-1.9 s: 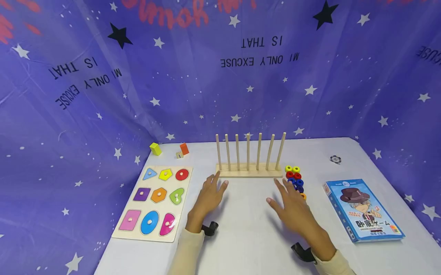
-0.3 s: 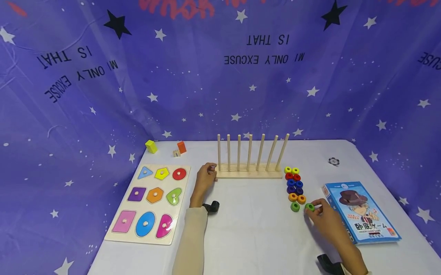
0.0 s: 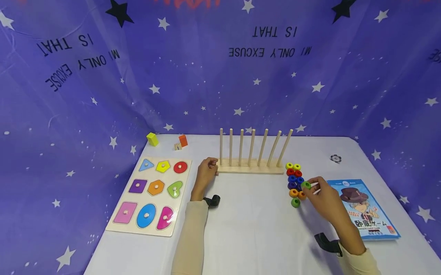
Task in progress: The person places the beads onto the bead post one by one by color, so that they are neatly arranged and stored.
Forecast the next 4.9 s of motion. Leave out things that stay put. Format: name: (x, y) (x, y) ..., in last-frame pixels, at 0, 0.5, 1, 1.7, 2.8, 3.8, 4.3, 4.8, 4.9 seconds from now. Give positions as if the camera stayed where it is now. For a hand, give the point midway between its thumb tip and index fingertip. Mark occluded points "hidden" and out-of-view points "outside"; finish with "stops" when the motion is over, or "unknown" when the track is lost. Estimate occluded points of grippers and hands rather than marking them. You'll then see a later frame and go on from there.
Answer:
green bead: (307, 186) (278, 163) (253, 131) (226, 128) (222, 164) stops
green bead: (296, 202) (296, 202) (296, 202) (296, 202) (295, 202) (233, 127) (224, 126) (222, 160) (222, 160)
right hand: (305, 186) (274, 164) (245, 134) (218, 129) (297, 204) (229, 130) (220, 128) (240, 128) (259, 133)

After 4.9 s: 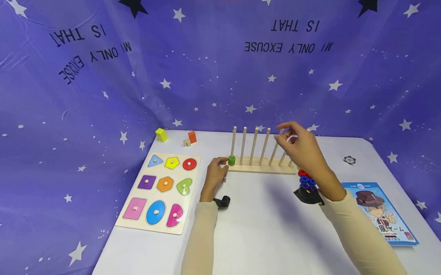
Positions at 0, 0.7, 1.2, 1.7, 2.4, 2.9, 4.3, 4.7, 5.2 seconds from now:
orange bead: (314, 198) (316, 196) (314, 191) (261, 134) (243, 134) (241, 163) stops
orange bead: (305, 194) (305, 194) (305, 194) (305, 194) (305, 194) (305, 194) (296, 181) (261, 137) (245, 126)
right hand: (276, 133) (319, 197) (314, 190) (261, 135) (245, 126) (300, 153) (297, 184) (264, 141) (247, 129)

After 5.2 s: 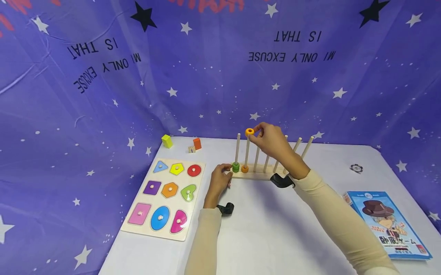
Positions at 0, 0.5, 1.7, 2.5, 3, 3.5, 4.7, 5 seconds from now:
orange bead: (249, 132) (246, 165) stops
dark purple bead: hidden hidden (319, 193) (285, 151) (259, 132) (260, 162) stops
right hand: (250, 135) (266, 132) (318, 196) (283, 153) (262, 134) (263, 133) (309, 195) (307, 192)

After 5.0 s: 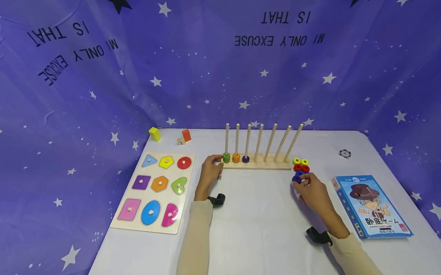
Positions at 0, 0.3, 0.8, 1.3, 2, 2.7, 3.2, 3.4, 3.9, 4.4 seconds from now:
dark purple bead: (297, 180) (288, 157) (257, 123) (251, 123) (246, 156) stops
blue bead: (308, 175) (308, 175) (308, 175) (308, 175) (308, 175) (309, 176) (306, 175) (306, 175) (301, 153) (264, 123)
right hand: (297, 181) (288, 159) (255, 125) (250, 124) (311, 148) (310, 177) (307, 176) (308, 176) (301, 154) (264, 124)

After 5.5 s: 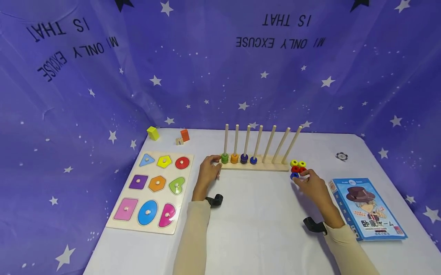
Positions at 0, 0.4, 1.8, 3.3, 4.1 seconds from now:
blue bead: (295, 176) (295, 177) (262, 126) (255, 158) (255, 158)
red bead: (302, 170) (302, 170) hidden (304, 171) (309, 146)
right hand: (298, 177) (297, 181) (262, 128) (305, 173) (308, 147)

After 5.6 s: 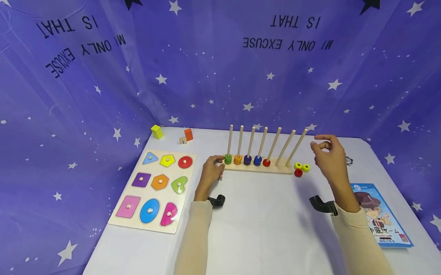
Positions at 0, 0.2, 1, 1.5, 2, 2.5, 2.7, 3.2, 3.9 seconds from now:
red bead: (298, 173) (298, 173) (301, 172) (308, 138) (282, 126) (268, 160) stops
yellow bead: (306, 167) (306, 167) (306, 167) (306, 167) (306, 167) (306, 167) (306, 167) (307, 170) (320, 136)
right hand: (313, 140) (311, 161) (303, 173) (308, 140) (281, 127) (304, 128) (314, 148) (305, 170) (317, 136)

